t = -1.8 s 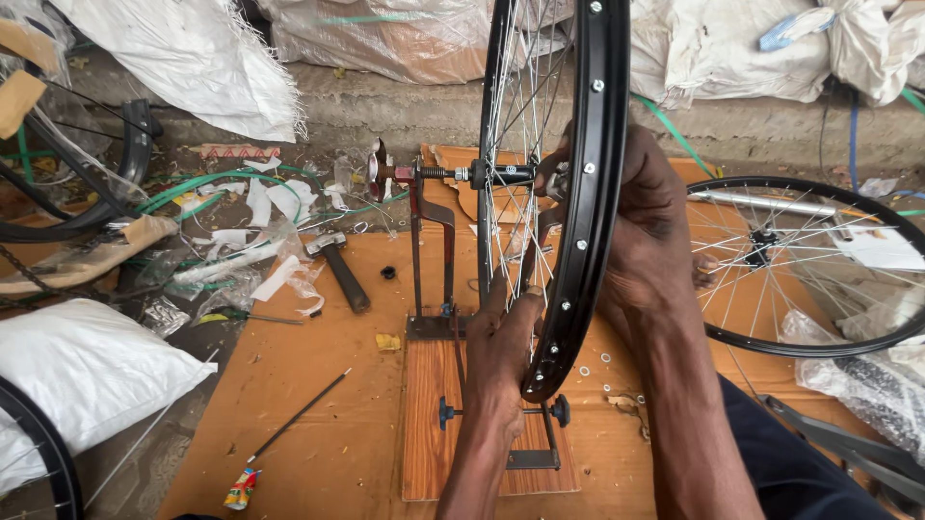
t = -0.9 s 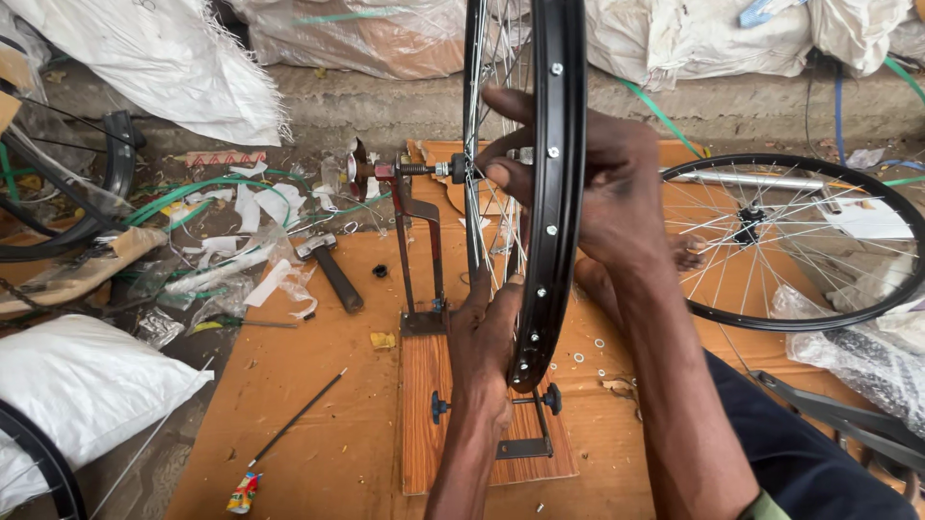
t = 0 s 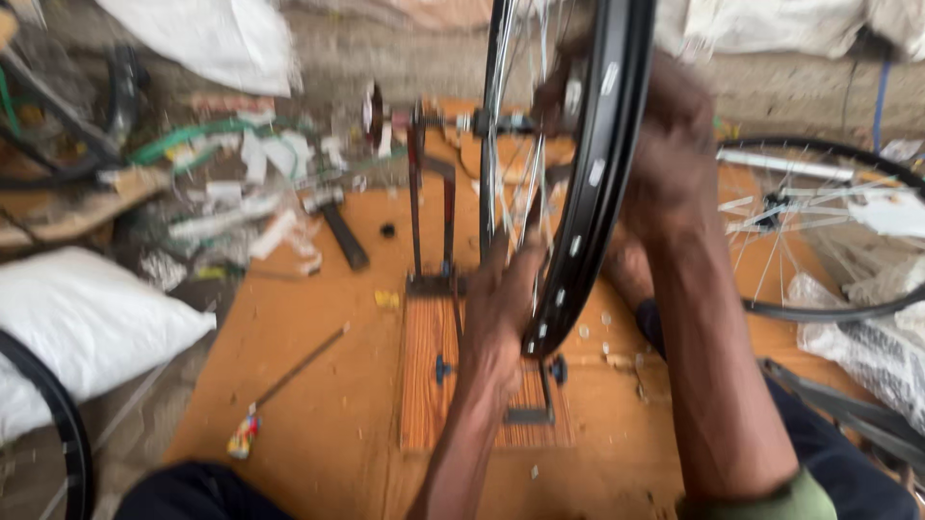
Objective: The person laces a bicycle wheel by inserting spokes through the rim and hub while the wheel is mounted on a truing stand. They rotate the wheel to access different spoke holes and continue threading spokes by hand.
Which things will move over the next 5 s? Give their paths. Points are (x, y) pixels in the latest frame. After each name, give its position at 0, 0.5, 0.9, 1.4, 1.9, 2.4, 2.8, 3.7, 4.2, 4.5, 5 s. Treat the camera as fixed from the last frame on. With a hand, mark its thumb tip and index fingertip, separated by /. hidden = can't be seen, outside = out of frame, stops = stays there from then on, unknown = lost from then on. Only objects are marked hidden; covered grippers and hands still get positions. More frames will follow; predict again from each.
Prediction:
small round metal spoke wrench: (572, 98) (586, 94) (569, 66) (574, 95) (578, 125) (564, 115) (576, 107) (583, 83) (569, 107) (569, 120) (557, 107)
left hand: (530, 242)/(532, 234) (540, 281)/(496, 252) (541, 258)/(537, 253) (540, 255)/(521, 250) (541, 253)/(538, 248) (541, 250)/(543, 251) (539, 247)/(523, 248) (539, 280)/(530, 254) (541, 266)/(550, 273) stops
right hand: (560, 115)/(569, 70) (603, 104)/(612, 77) (632, 49)/(602, 75) (580, 113)/(616, 78) (590, 133)/(620, 106) (593, 106)/(567, 91) (587, 133)/(613, 117) (594, 93)/(619, 99) (588, 98)/(574, 98) (573, 135)/(607, 138) (520, 132)/(528, 102)

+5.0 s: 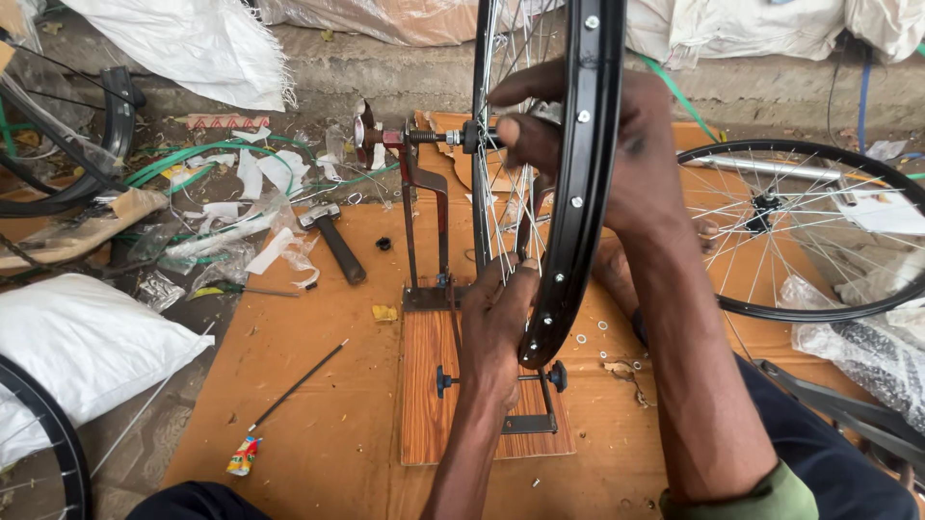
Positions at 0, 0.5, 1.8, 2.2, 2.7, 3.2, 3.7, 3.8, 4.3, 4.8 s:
black-rimmed spoked bicycle wheel: (541, 142) (546, 138) (557, 137) (556, 135) (553, 136) (551, 132) (549, 129) (547, 136) (558, 129) (556, 134)
small round metal spoke wrench: (546, 111) (560, 120) hidden hidden (556, 114) (564, 75) hidden hidden hidden (570, 79)
left hand: (533, 268)/(543, 272) (530, 268)/(534, 257) (547, 268)/(525, 255) (552, 256)/(547, 254) (546, 254)/(543, 255) (515, 244)/(530, 264) (540, 278)/(516, 252) (539, 278)/(523, 254) (515, 258)/(509, 262) (535, 268)/(525, 255)
right hand: (510, 136)/(518, 106) (555, 119)/(587, 105) (611, 41)/(589, 49) (580, 96)/(621, 75) (598, 102)/(584, 75) (564, 91)/(581, 74) (622, 78)/(587, 87) (620, 91)/(599, 92) (608, 87)/(632, 42) (617, 88)/(610, 77)

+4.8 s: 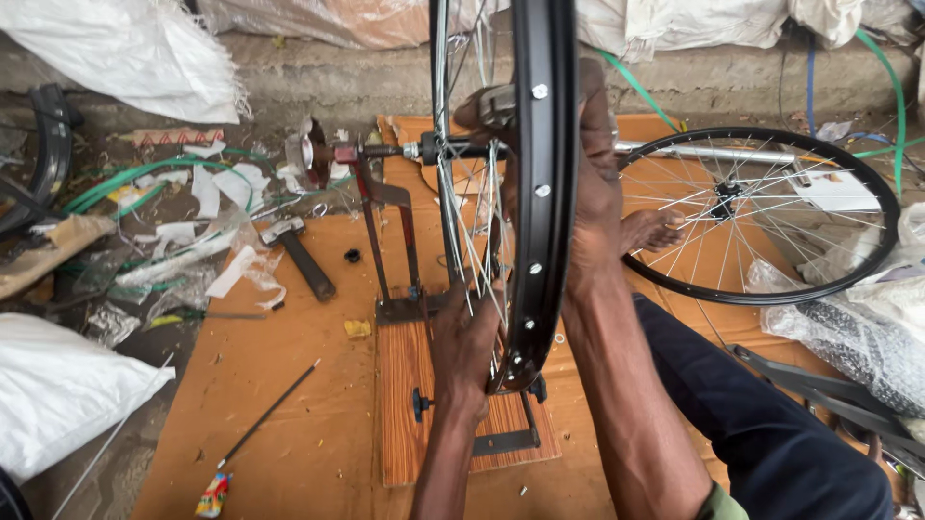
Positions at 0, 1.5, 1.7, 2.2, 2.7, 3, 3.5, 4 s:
left hand: (496, 286)/(487, 271) (491, 285)/(500, 280) (490, 287)/(497, 279) (489, 284)/(495, 292) (499, 300)/(470, 275) (500, 312)/(474, 277) (496, 304)/(488, 276) (497, 297)/(482, 275)
right hand: (546, 113)/(539, 101) (457, 121)/(471, 93) (491, 140)/(475, 105) (516, 122)/(538, 86) (526, 130)/(511, 98) (531, 108)/(539, 128) (505, 135)/(525, 81) (535, 147)/(551, 162)

